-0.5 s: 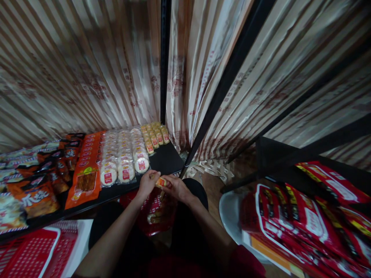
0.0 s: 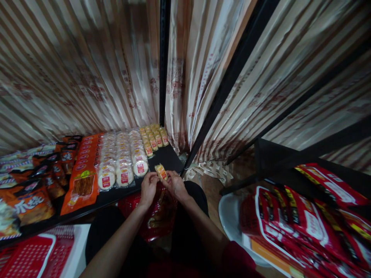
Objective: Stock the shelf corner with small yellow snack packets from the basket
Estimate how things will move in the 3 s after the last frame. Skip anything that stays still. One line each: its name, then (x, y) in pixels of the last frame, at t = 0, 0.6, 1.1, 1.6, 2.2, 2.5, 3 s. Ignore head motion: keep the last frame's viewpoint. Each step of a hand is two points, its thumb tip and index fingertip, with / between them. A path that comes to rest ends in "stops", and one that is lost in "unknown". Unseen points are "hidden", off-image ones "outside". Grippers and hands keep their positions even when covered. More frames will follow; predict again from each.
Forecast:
small yellow snack packet: (161, 172) (161, 160) (160, 152) (157, 149) stops
left hand: (157, 176)/(157, 175) (160, 169)/(161, 165) (163, 161)/(164, 159) (161, 156)/(163, 154) (158, 155)/(159, 153) stops
right hand: (163, 179)/(163, 175) (163, 167)/(163, 162) (164, 160)/(161, 155) (162, 156)/(159, 150) (160, 155)/(158, 146) stops

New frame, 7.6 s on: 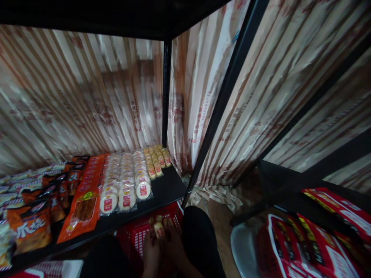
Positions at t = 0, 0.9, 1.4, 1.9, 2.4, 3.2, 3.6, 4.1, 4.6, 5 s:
small yellow snack packet: (159, 230) (163, 210) (164, 217) (166, 212) (166, 199) (169, 182) (169, 177) (170, 173) (168, 167) (165, 165)
left hand: (156, 238)/(156, 229) (161, 218)/(158, 209) (166, 219)/(164, 215) (169, 218)/(165, 216) (167, 206)/(165, 204) (167, 190)/(167, 187) (168, 185)/(168, 182) (167, 178)/(167, 176) (168, 174)/(168, 172) (165, 172)/(163, 171)
right hand: (163, 233)/(160, 232) (167, 217)/(164, 207) (171, 214)/(162, 210) (167, 210)/(167, 194) (170, 202)/(172, 193) (172, 189)/(171, 180) (172, 184)/(172, 175) (172, 180)/(172, 172) (169, 175)/(170, 168) (167, 173)/(168, 166)

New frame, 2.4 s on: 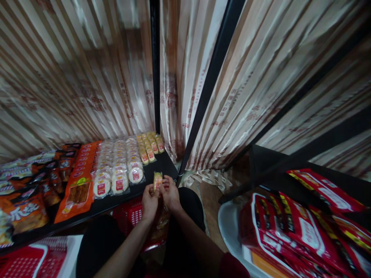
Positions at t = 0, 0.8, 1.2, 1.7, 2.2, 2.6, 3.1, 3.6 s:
small yellow snack packet: (158, 182) (161, 167) (162, 162) (163, 158) (161, 153) (158, 151) stops
left hand: (158, 188)/(157, 187) (159, 174)/(159, 172) (160, 169)/(161, 167) (160, 163)/(160, 162) (161, 159)/(161, 157) (158, 158)/(156, 157) stops
right hand: (161, 185)/(164, 177) (164, 173)/(163, 165) (164, 168)/(164, 160) (165, 165)/(165, 157) (162, 160)/(163, 154) (160, 158)/(161, 152) (160, 159)/(160, 150) (161, 159)/(158, 153)

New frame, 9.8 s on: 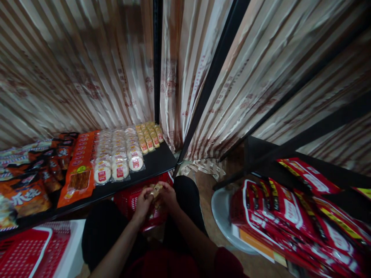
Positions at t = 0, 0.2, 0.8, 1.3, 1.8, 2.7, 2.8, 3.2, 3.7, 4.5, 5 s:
small yellow snack packet: (157, 190) (155, 191) (153, 189) (154, 185) (154, 181) (156, 167) (157, 164) (160, 155) (162, 149) (165, 142) (163, 138)
left hand: (154, 195)/(154, 190) (152, 195)/(154, 190) (147, 187)/(150, 185) (149, 183)/(149, 184) (153, 181)/(152, 181) (156, 168)/(155, 167) (157, 165)/(156, 164) (159, 157)/(158, 156) (160, 152)/(159, 149) (164, 148)/(163, 144) (165, 146)/(163, 142)

